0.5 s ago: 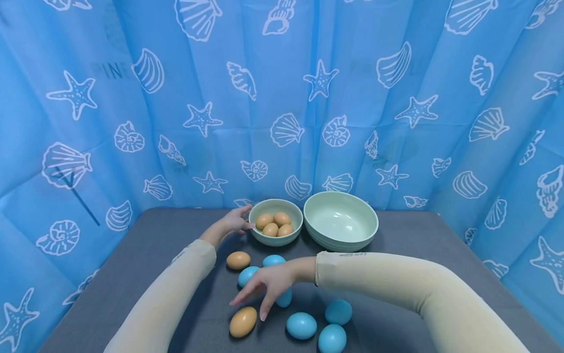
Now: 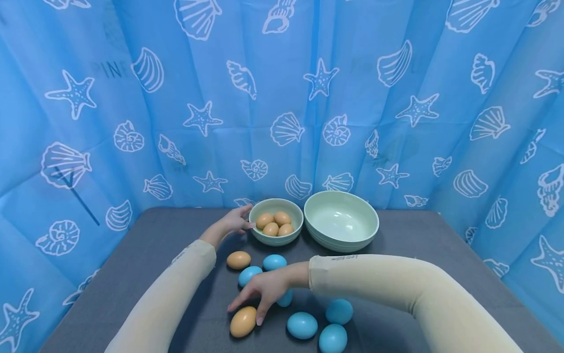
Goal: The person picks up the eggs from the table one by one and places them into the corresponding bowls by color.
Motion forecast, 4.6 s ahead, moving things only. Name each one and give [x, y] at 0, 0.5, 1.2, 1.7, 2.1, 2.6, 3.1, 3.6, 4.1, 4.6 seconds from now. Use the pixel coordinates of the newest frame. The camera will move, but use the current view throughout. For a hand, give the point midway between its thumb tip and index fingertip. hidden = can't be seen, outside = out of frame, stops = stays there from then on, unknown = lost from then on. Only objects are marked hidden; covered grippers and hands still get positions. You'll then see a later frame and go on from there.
brown egg: [243, 322] [245, 322] [255, 299] [262, 286] [267, 276] [273, 253] [279, 229] [286, 224] [279, 229] [276, 231]
right hand: [247, 316] [248, 320] [259, 298] [266, 285] [271, 274] [277, 253] [285, 228] [291, 223] [286, 227] [282, 229]

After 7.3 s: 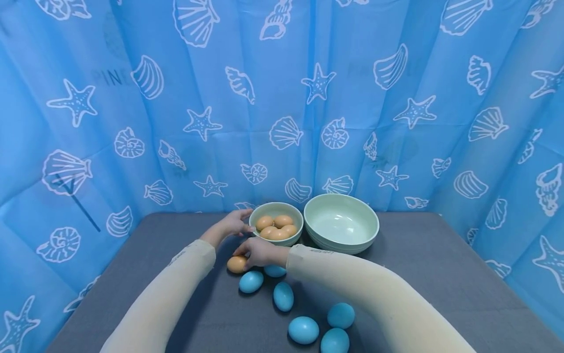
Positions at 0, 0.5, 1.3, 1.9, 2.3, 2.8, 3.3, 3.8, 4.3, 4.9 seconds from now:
brown egg: [238, 264] [246, 257] [270, 232] [281, 217] [283, 216] [280, 219] stops
left hand: [259, 220] [259, 219] [259, 219] [258, 219] [258, 219] [259, 219] [258, 219] [256, 220] [249, 226] [243, 249]
right hand: [243, 262] [252, 255] [277, 231] [288, 217] [291, 215] [287, 216] [285, 217] [298, 212] [339, 204] [384, 211]

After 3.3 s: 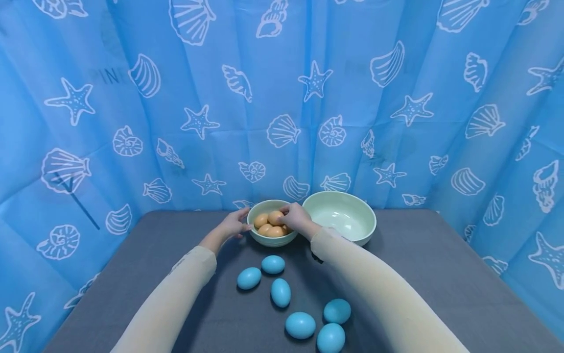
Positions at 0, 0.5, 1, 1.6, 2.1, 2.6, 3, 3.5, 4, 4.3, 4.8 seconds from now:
blue egg: [248, 278] [248, 278] [248, 278] [248, 278] [248, 278] [248, 278] [248, 278] [249, 277] [250, 271] [254, 262] [269, 252]
left hand: [256, 217] [254, 218] [246, 224] [241, 247] [243, 258] [247, 269] [250, 270] [255, 275] [255, 269] [259, 259] [275, 249]
right hand: [283, 215] [296, 210] [337, 201] [381, 209] [380, 217] stops

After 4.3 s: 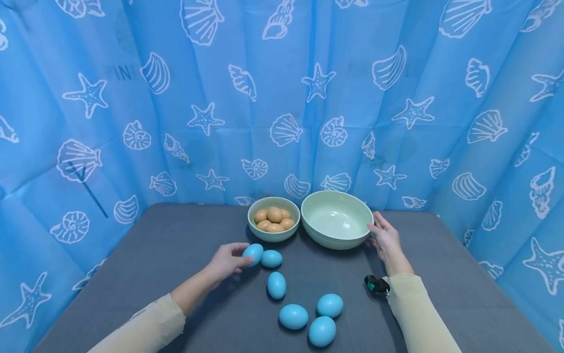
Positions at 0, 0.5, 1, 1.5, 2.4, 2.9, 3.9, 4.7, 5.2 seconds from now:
blue egg: [253, 255] [268, 246] [283, 239] [295, 236] [315, 228] [323, 220] [338, 211] [343, 231] [343, 233]
left hand: [258, 253] [273, 244] [292, 238] [302, 234] [321, 225] [328, 217] [343, 210] [347, 232] [345, 233]

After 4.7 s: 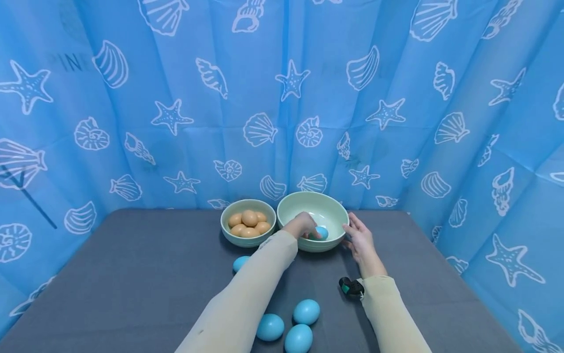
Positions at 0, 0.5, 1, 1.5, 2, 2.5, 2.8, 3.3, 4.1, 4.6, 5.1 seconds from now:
left hand: [324, 233] [322, 234] [320, 232] [321, 222] [308, 212] [295, 231] [297, 246] [302, 265] [316, 297] [320, 304] [319, 310]

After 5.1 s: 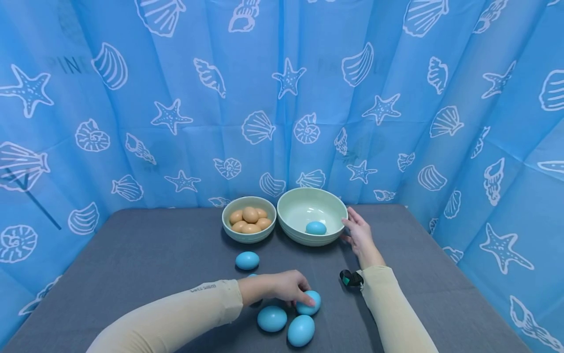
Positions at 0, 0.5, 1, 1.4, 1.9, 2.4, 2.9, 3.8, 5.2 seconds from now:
blue egg: [308, 302] [306, 282] [303, 246] [302, 231] [295, 215] [298, 208] [302, 201] [302, 215] [302, 218]
left hand: [319, 301] [316, 279] [313, 244] [310, 227] [302, 210] [303, 203] [308, 197] [305, 212] [300, 199]

